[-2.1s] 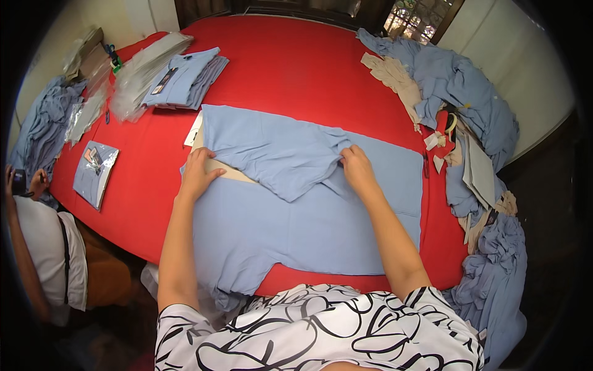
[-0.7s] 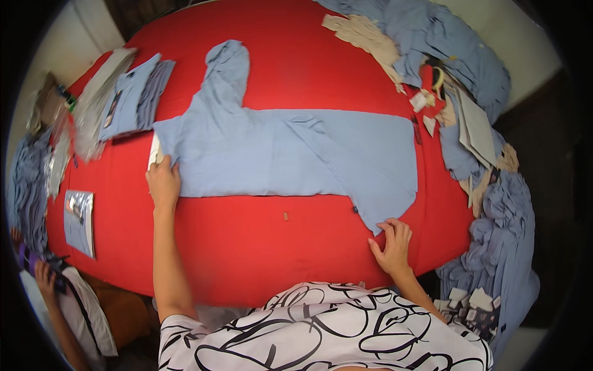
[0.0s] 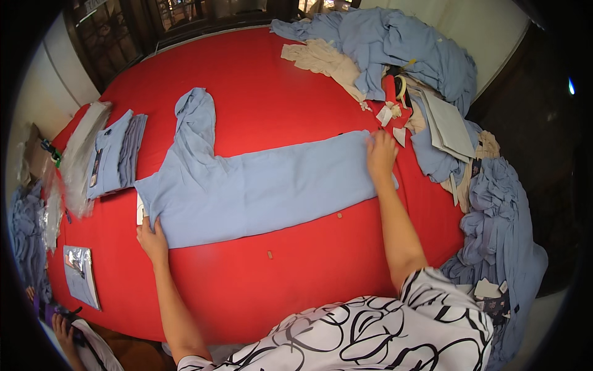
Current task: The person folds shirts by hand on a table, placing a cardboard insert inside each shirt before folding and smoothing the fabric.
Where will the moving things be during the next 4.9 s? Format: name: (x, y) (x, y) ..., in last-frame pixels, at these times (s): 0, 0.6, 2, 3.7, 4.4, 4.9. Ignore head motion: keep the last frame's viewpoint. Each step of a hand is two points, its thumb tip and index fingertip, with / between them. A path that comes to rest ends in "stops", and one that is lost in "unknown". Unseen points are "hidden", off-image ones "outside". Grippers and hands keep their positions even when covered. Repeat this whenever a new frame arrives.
light blue shirt: (259, 190) (238, 188) (255, 188) (256, 191) (232, 194) (230, 195)
left hand: (155, 219)/(148, 216) (159, 217)/(150, 205) (157, 217)/(161, 212) (155, 222)/(157, 217) (158, 213)/(161, 208) (160, 221)/(144, 214)
right hand: (363, 141)/(372, 135) (262, 132)/(256, 122) (340, 193)/(321, 188) (372, 158)/(385, 153) (251, 204)/(253, 176) (316, 182)/(323, 172)

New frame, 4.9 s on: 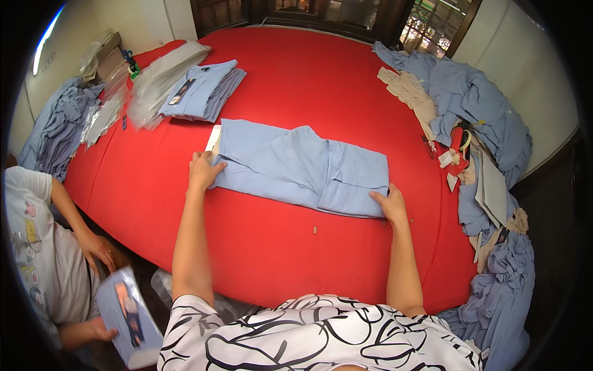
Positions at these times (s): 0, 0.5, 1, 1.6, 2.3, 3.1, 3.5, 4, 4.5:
light blue shirt: (298, 172) (318, 190) (314, 193) (322, 204) (324, 206) (321, 199) (320, 200) (313, 203) (286, 224)
beige cardboard insert: (217, 147) (276, 203) hidden hidden hidden hidden hidden (317, 190) (302, 173)
left hand: (221, 166)/(208, 154) (280, 207)/(275, 205) (285, 207)/(277, 211) (294, 228)/(282, 228) (341, 151)/(328, 145) (280, 204)/(264, 197) (273, 209)/(264, 199) (238, 165)/(255, 155) (270, 167)/(272, 160)
right hand: (373, 191)/(380, 187) (353, 174)/(340, 163) (340, 168)/(346, 151) (324, 169)/(326, 152) (371, 177)/(371, 176) (324, 250)/(326, 227) (326, 264)/(317, 252) (393, 198)/(380, 192) (335, 178)/(333, 172)

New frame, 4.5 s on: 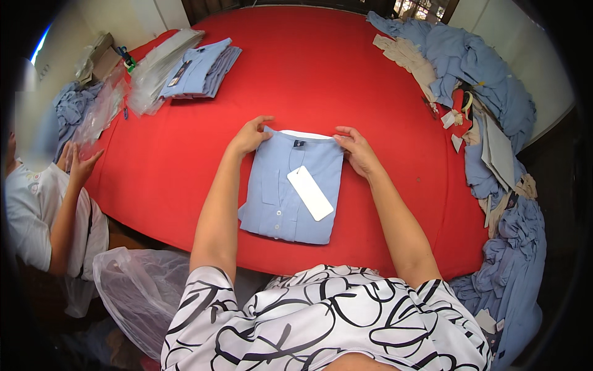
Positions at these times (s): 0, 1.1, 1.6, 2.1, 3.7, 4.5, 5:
light blue shirt: (292, 188) (295, 191) (296, 191) (294, 190) (275, 150) (191, 88) (197, 66)
beige cardboard insert: (304, 134) (290, 136) (319, 139) (307, 136) (282, 94) hidden hidden
left hand: (272, 133)/(274, 127) (338, 149)/(331, 140) (310, 129)/(303, 123) (255, 209)/(246, 201) (233, 138)/(236, 111) (189, 67)/(195, 62) (134, 217)/(161, 214)
right hand: (338, 138)/(336, 133) (335, 179)/(333, 165) (306, 207)/(319, 179) (318, 195)/(320, 172) (315, 137)/(305, 113) (256, 63)/(257, 58) unknown

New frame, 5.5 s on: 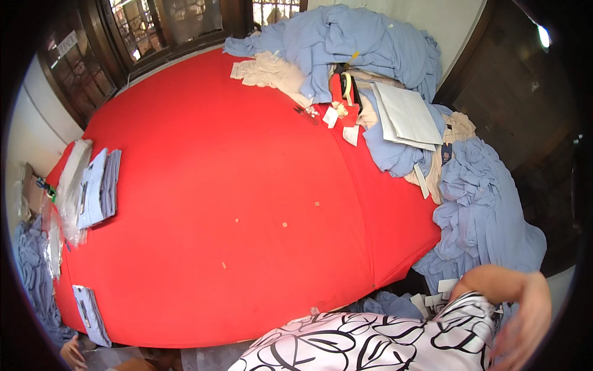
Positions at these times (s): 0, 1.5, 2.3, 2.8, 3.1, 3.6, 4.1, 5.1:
light blue shirt: hidden (267, 282) (261, 244) (238, 223) (220, 224) (215, 264) (74, 176) (223, 237)
left hand: outside (186, 286)/(195, 277) (172, 335)/(164, 332) (144, 316)/(145, 314) (194, 333)/(191, 327) (93, 309)/(99, 292) unknown

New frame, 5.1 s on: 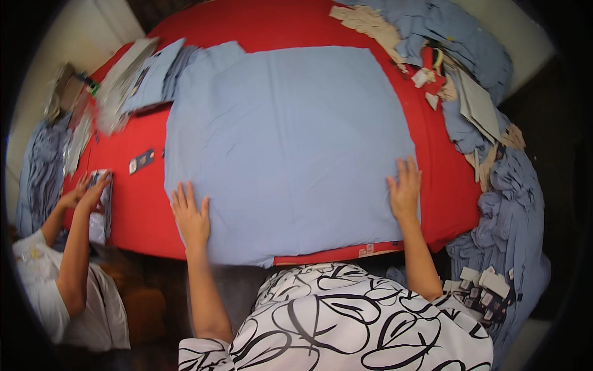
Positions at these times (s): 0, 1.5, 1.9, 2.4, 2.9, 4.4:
light blue shirt: (289, 153) (295, 150) (288, 148) (288, 148) (280, 155) (298, 161)
beige cardboard insert: (475, 102) (475, 102) (475, 102) (482, 93) (322, 4) (173, 143)
left hand: (202, 200)/(187, 185) (210, 109)/(201, 97) (205, 106)/(199, 97) (188, 160)/(179, 150) (174, 186)/(165, 185) (219, 143)/(200, 133)
right hand: (395, 179)/(404, 163) (369, 108)/(379, 91) (463, 104)/(479, 104) (481, 105)/(482, 108) (413, 36)/(401, 26) (231, 90)/(229, 84)

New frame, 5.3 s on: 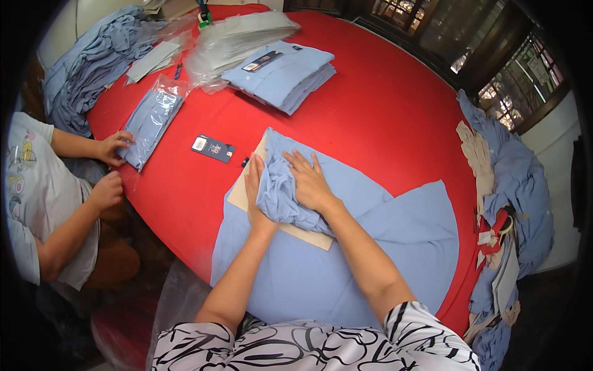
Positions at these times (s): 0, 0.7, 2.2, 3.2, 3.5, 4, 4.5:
light blue shirt: (338, 246) (335, 243) (340, 249) (347, 215) (350, 215) (350, 214) (343, 218)
left hand: (288, 183)/(265, 158) (278, 191)/(275, 188) (267, 207)/(276, 189) (265, 149)/(269, 175) (268, 174)/(262, 162) (268, 167)/(259, 162) (265, 167)/(256, 161)
right hand: (289, 178)/(284, 162) (454, 229)/(455, 220) (394, 285)/(392, 268) (388, 196)/(393, 188) (378, 330)/(389, 324) (464, 253)/(465, 256) (432, 266)/(444, 259)

